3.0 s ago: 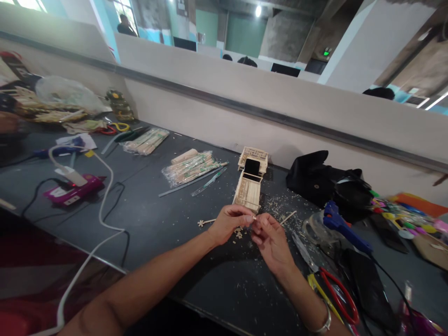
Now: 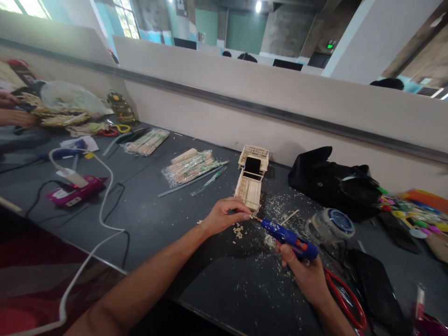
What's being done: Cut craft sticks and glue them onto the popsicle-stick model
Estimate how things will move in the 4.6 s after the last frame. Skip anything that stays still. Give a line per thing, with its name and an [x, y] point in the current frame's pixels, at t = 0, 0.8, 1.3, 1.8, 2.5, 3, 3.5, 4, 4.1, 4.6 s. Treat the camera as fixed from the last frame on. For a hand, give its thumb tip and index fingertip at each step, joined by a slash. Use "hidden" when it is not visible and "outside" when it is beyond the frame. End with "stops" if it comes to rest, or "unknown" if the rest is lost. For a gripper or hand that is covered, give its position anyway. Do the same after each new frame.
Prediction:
blue hot glue gun: [289, 239] [299, 238] [289, 224] [287, 225] [283, 225] [290, 228] [283, 238] stops
small wooden stick assembly: [251, 216] [252, 211] [258, 222] [261, 225] [260, 228] [254, 217] [248, 209] stops
left hand: [253, 217]/[252, 218] [253, 213]/[250, 215] [259, 224]/[257, 223] [263, 228]/[259, 228] [263, 231]/[260, 228] [255, 219]/[252, 219] [247, 210]/[245, 211] stops
right hand: [279, 245]/[277, 236] [280, 239]/[278, 245] [264, 226]/[269, 226] [264, 227]/[267, 229] [263, 229]/[266, 229] [269, 228]/[269, 228] [268, 240]/[267, 246] [267, 241]/[268, 247] stops

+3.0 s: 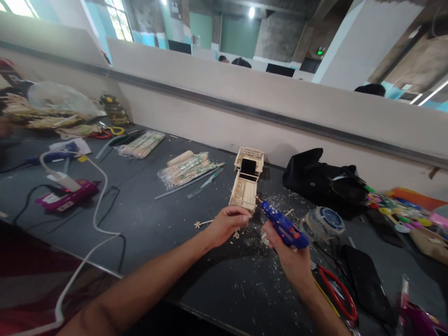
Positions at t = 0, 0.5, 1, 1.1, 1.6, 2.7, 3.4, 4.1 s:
blue hot glue gun: [284, 226] [278, 236] [277, 237] [277, 237] [276, 237] [350, 217] [330, 213] [335, 219]
small wooden stick assembly: [250, 217] [244, 209] [245, 210] [244, 210] [244, 210] [238, 201] stops
left hand: [251, 219]/[249, 219] [244, 210]/[241, 211] [244, 212]/[243, 212] [244, 212]/[243, 212] [244, 212]/[243, 213] [237, 203]/[234, 206] [238, 204]/[235, 205] [241, 205]/[236, 208]
right hand: [265, 227]/[265, 227] [264, 239]/[264, 245] [263, 240]/[264, 246] [263, 240]/[264, 246] [262, 239]/[265, 248] [333, 216]/[347, 213] [314, 215]/[343, 191] [276, 242]/[268, 243]

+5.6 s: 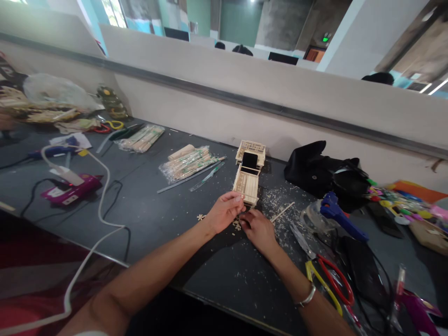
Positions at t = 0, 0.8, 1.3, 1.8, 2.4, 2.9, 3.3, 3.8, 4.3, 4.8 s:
small wooden stick assembly: [242, 195] [243, 196] [243, 197] [242, 196] [240, 195] [241, 197] [243, 197] [244, 201] stops
tiny cut wooden piece: hidden hidden hidden hidden [245, 213] [268, 200] [259, 200] [250, 204] stops
right hand: [243, 220]/[238, 221] [244, 219]/[239, 222] [258, 209]/[256, 211] [249, 213]/[242, 212] [248, 215]/[244, 217] [266, 200]/[268, 201] [260, 201]/[261, 199] [251, 204]/[257, 208] stops

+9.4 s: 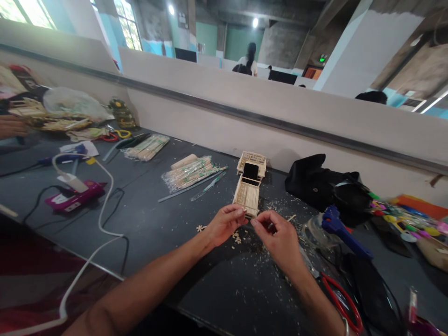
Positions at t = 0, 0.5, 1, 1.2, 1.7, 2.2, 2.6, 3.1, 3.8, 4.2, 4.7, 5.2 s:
left hand: [244, 211]/[243, 212] [247, 216]/[246, 215] [249, 221]/[249, 217] [250, 220]/[250, 216] [250, 220]/[248, 218] [249, 219]/[248, 217] [249, 220]/[248, 218] [248, 219]/[247, 217] [249, 221]/[248, 219] [249, 219]/[247, 217] [246, 214]/[246, 213] [249, 218]/[249, 217]
right hand: [255, 220]/[257, 227] [252, 220]/[249, 218] stops

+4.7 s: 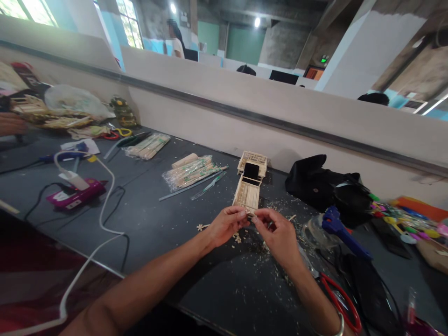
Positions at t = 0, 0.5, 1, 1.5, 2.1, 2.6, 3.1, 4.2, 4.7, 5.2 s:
left hand: [247, 213]/[246, 213] [249, 217]/[249, 216] [250, 218]/[249, 219] [247, 213]/[248, 214] [247, 215]/[246, 214] [250, 217]/[248, 214] [252, 219]/[250, 215] [254, 220]/[252, 211] [253, 217]/[250, 217] [245, 211]/[244, 216]
right hand: [255, 217]/[252, 217] [254, 217]/[251, 220] [254, 218]/[252, 223] [252, 219]/[250, 215] [250, 218]/[249, 219] [251, 218]/[248, 221] [253, 219]/[251, 222] [258, 219]/[253, 225] [256, 218]/[252, 225] [312, 211]/[312, 211]

